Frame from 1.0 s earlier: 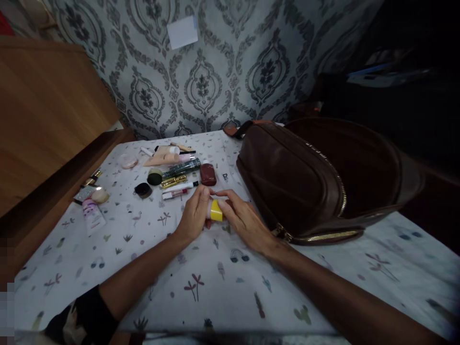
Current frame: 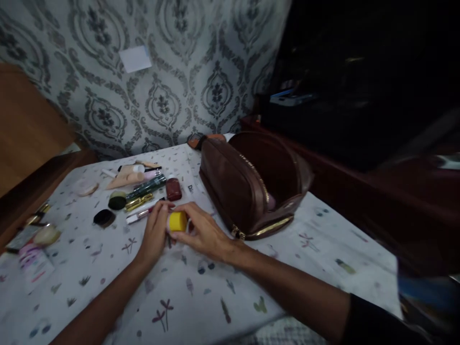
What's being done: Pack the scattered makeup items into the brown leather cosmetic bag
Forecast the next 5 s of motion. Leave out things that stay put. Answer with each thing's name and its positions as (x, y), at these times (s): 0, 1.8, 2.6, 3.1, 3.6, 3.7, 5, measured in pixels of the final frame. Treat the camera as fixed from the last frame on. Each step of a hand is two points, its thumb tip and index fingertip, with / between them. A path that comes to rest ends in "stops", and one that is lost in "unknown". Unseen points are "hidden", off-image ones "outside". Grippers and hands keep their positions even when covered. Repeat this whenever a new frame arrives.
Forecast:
small container with yellow cap: (177, 222) (274, 172) (250, 191) stops
left hand: (170, 204)/(175, 208) (285, 248)/(289, 215) (288, 240)/(287, 213) (287, 239)/(288, 214) (285, 243)/(287, 214) (286, 245)/(287, 213) (180, 196)/(175, 181)
right hand: (172, 234)/(172, 215) (275, 165)/(282, 164) (253, 168)/(264, 168) (272, 142)/(264, 150) (274, 139)/(260, 144) (279, 125)/(258, 126) (194, 255)/(182, 260)

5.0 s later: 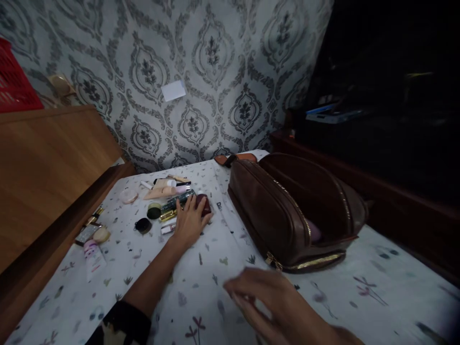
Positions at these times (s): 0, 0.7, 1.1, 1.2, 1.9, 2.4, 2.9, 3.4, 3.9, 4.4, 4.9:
dark red bottle with white cap: (203, 203) (207, 207) (211, 208) (212, 207) (216, 219) (215, 224) (215, 226) (218, 224) (217, 223) (219, 224) (225, 246)
left hand: (209, 213)/(204, 198) (203, 217)/(207, 204) (205, 215)/(205, 201) (208, 214)/(207, 201) (218, 230)/(212, 203) (216, 232)/(210, 209) (218, 234)/(212, 210) (220, 235)/(213, 210) (219, 235)/(214, 210) (221, 234)/(215, 209) (223, 264)/(225, 238)

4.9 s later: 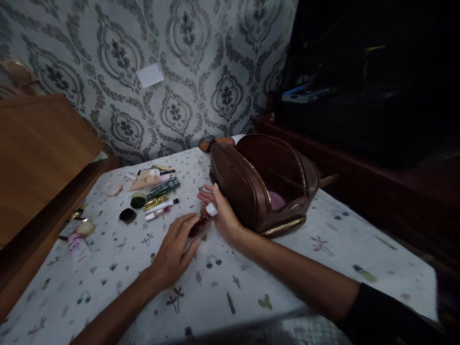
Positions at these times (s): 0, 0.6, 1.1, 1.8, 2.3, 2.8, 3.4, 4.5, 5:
dark red bottle with white cap: (201, 222) (201, 227) (202, 233) (187, 202) (266, 125) (259, 145) hidden hidden hidden
left hand: (199, 238)/(201, 215) (201, 239)/(198, 216) (204, 242)/(205, 227) (190, 208)/(187, 194) (261, 147)/(254, 118) (245, 165)/(239, 169) (242, 175)/(246, 173) stops
right hand: (214, 182)/(201, 185) (212, 183)/(199, 187) (207, 183)/(194, 194) (192, 189)/(190, 187) (297, 92)/(277, 100) (264, 137)/(253, 138) (249, 146)/(243, 148) unknown

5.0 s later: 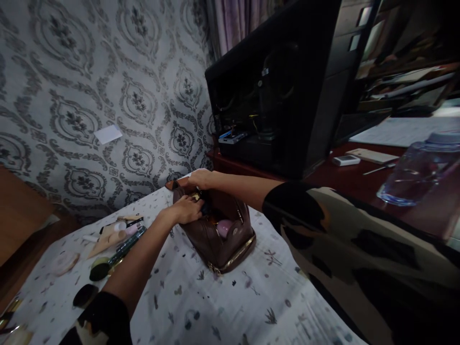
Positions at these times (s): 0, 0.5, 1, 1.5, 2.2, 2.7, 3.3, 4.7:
left hand: (200, 213)/(202, 207) (200, 212)/(202, 206) (200, 212)/(202, 207) (202, 212)/(202, 207) (198, 211)/(204, 201) (200, 210)/(207, 201) (201, 209)/(208, 199) (174, 274)/(182, 269)
right hand: (192, 191)/(192, 186) (197, 187)/(193, 187) (201, 188)/(202, 189) (197, 186)/(197, 186) (215, 175)/(211, 173) (225, 190)/(221, 184) (226, 191)/(223, 184) (196, 193)/(198, 197)

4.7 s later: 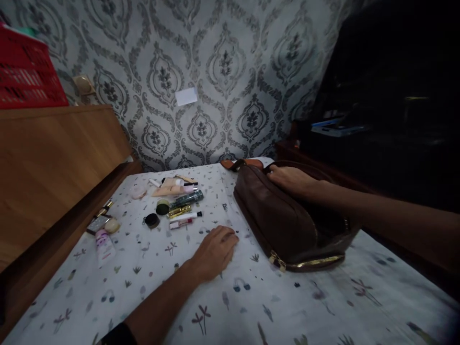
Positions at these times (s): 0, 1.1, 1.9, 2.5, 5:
left hand: (233, 244)/(241, 244) (214, 235)/(217, 240) (161, 206)/(161, 198) (159, 205)/(160, 202) (148, 189)/(142, 183)
right hand: (272, 179)/(271, 184) (261, 167)/(252, 165) (196, 235)/(189, 229) (199, 231)/(195, 226) (201, 233)/(194, 230)

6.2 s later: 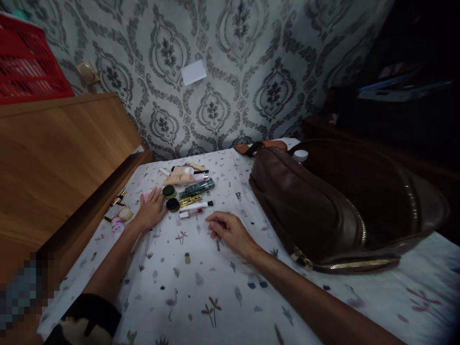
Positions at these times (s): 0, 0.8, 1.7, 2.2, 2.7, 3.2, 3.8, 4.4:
round pink compact: (149, 196) (151, 199) (159, 219) (173, 236) (209, 228) (218, 228) (214, 218) (210, 218)
left hand: (164, 207)/(165, 194) (155, 195)/(150, 192) (160, 213)/(156, 209) (181, 246)/(179, 226) (223, 242)/(211, 206) (229, 249)/(219, 204) (218, 233)/(209, 200) (216, 229)/(208, 205)
right hand: (210, 225)/(205, 224) (209, 226)/(205, 225) (208, 227)/(205, 225) (208, 226)/(205, 225) (216, 201)/(198, 219) (221, 202)/(201, 214) unknown

